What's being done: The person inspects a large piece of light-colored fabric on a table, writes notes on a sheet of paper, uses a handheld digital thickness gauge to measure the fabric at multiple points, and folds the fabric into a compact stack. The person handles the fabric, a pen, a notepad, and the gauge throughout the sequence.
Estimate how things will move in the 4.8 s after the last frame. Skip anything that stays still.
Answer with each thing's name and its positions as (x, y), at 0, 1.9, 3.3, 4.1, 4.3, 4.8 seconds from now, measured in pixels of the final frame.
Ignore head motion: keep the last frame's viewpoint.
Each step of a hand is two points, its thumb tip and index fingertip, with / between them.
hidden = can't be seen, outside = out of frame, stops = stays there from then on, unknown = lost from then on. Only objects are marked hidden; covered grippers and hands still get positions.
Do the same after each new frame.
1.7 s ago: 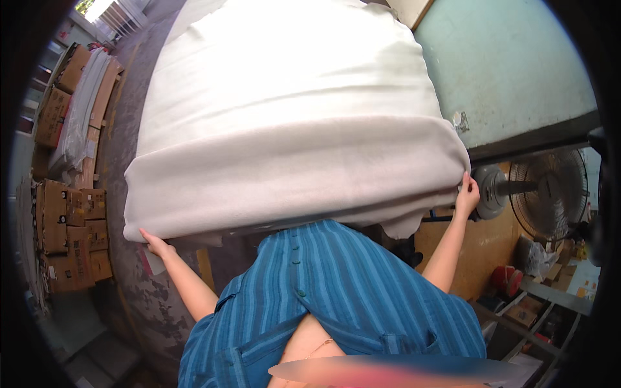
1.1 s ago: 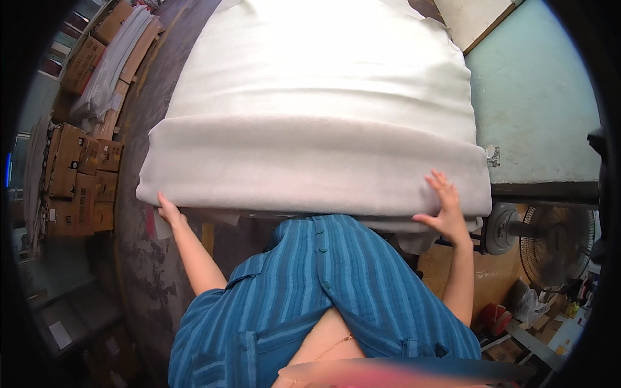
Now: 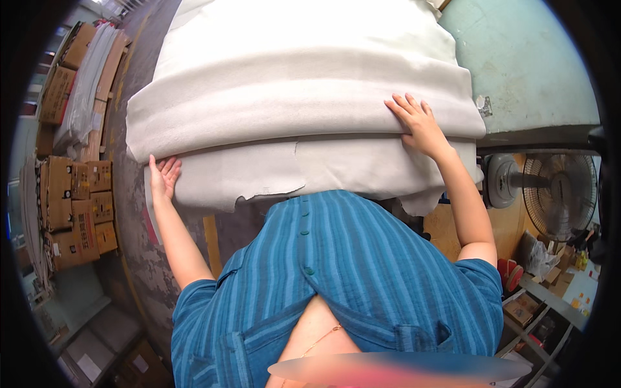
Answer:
large white leather hide: (306, 92) (283, 67) (287, 58) (282, 122) (273, 112) (188, 16)
left hand: (151, 155)/(167, 159) (149, 116)/(148, 113) (209, 63)/(208, 57) (167, 175)/(169, 146) (153, 179)/(151, 165) unknown
right hand: (404, 128)/(391, 101) (396, 73)/(388, 82) (330, 45)/(336, 29) (412, 120)/(396, 100) (426, 125)/(415, 109) unknown

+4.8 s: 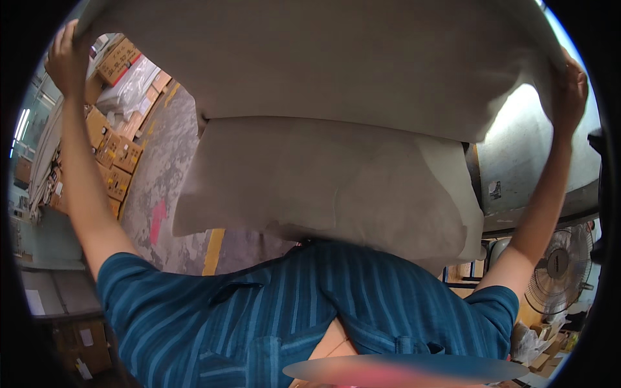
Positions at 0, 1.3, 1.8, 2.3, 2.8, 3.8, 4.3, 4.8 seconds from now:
large white leather hide: (320, 58) (323, 147) (317, 179) (307, 148) (314, 120) (356, 175) (358, 177) (357, 171)
left hand: (90, 31)/(82, 21) (270, 203)/(274, 187) (226, 154)/(236, 138) (166, 75)/(167, 63) (166, 171)/(160, 163) (343, 183)/(347, 162) (343, 177)/(348, 160) (334, 177)/(329, 162)
right hand: (552, 66)/(556, 50) (422, 191)/(423, 179) (413, 184)/(420, 160) (471, 105)/(476, 93) (433, 206)/(437, 197) (413, 203)/(415, 191) (412, 203)/(415, 190) (420, 204)/(422, 194)

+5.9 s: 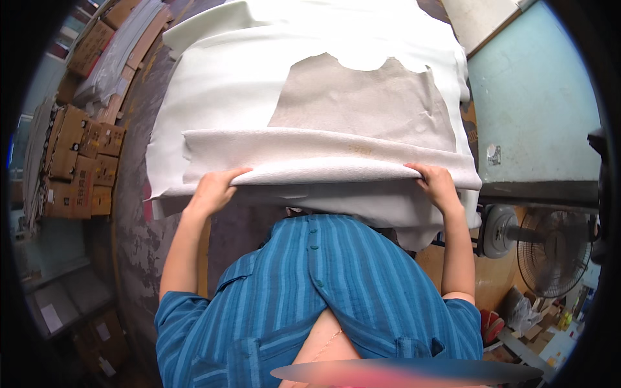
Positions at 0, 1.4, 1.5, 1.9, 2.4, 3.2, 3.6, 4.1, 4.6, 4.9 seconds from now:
large white leather hide: (315, 116) (298, 135) (307, 127) (322, 127) (307, 156) (289, 154) (282, 122) (312, 89) (302, 129) (309, 127)
left hand: (232, 191)/(245, 169) (112, 190)/(111, 190) (134, 185)/(135, 185) (162, 205)/(173, 202) (119, 238)/(125, 241) (212, 207)/(219, 203) (108, 185)/(97, 188) (160, 181)/(169, 177) (74, 190)/(79, 183) (151, 206)/(155, 206)
right hand: (415, 184)/(408, 166) (381, 173)/(383, 147) (359, 203)/(355, 169) (361, 196)/(348, 184) (412, 238)/(398, 221) (404, 223)/(395, 216) (402, 142)/(401, 133) (383, 161)/(374, 136) (410, 186)/(415, 171) (376, 215)/(370, 179)

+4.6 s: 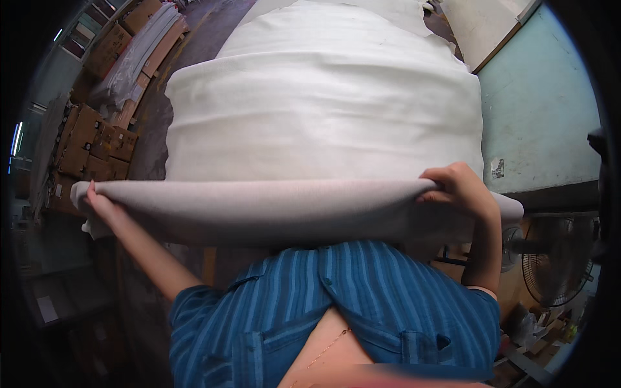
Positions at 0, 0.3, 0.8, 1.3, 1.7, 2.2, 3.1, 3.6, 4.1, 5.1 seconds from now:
large white leather hide: (320, 141) (323, 141) (336, 143) (296, 137) (306, 106) (309, 139) (308, 124) (322, 115) (315, 109) (336, 72)
left hand: (89, 183)/(93, 178) (163, 209)/(167, 211) (192, 207)/(200, 205) (133, 166)/(128, 162) (172, 168)/(186, 171) (113, 206)/(122, 187) (142, 193)/(146, 187) (131, 174)/(133, 172) (153, 193)/(161, 186) (180, 112)/(187, 117)
right hand: (419, 196)/(423, 181) (386, 226)/(381, 191) (398, 213)/(387, 202) (409, 122)/(410, 110) (400, 186)/(390, 154) (442, 221)/(428, 202) (418, 201)/(401, 179) (408, 165)/(412, 146) (420, 201)/(406, 180) (417, 132)/(415, 139)

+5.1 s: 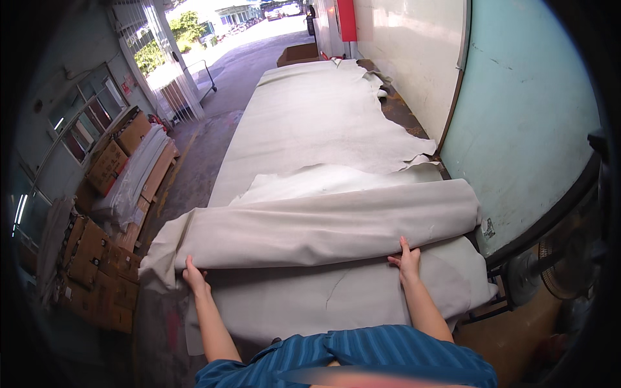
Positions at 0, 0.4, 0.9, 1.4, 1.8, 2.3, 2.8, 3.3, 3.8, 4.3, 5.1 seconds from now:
large white leather hide: (315, 221) (295, 276) (313, 225) (416, 251) stops
pale leather hide with a tear: (335, 291) (335, 291) (335, 291) (396, 287) (399, 275) (362, 281) (369, 280) (374, 281) (374, 281) (377, 280) (412, 282)
blue and white pen: hidden hidden hidden hidden hidden (427, 268) (452, 252) (464, 243) (461, 277) (454, 278) (469, 282)
left hand: (186, 256)/(193, 260) (160, 292)/(168, 295) (220, 273)/(202, 265) (403, 282)/(406, 277) (430, 292)/(435, 305) (348, 276)/(351, 277) (343, 279)/(349, 284) (343, 279)/(349, 284) (344, 278)/(349, 284) (344, 278)/(349, 286) (386, 372)/(407, 315)
right hand: (404, 236)/(404, 240) (394, 177)/(397, 173) (446, 251)/(451, 241) (485, 283)/(487, 285) (437, 323)/(433, 318) (431, 253)/(442, 240) (447, 247)/(454, 239) (456, 245)/(458, 237) (454, 256)/(455, 261) (440, 265)/(445, 277) (469, 263)/(463, 270)

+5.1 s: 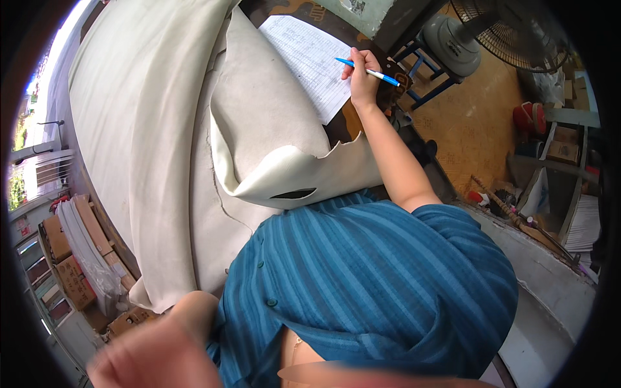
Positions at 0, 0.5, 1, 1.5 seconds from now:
left hand: (171, 380)/(95, 353) outside outside outside

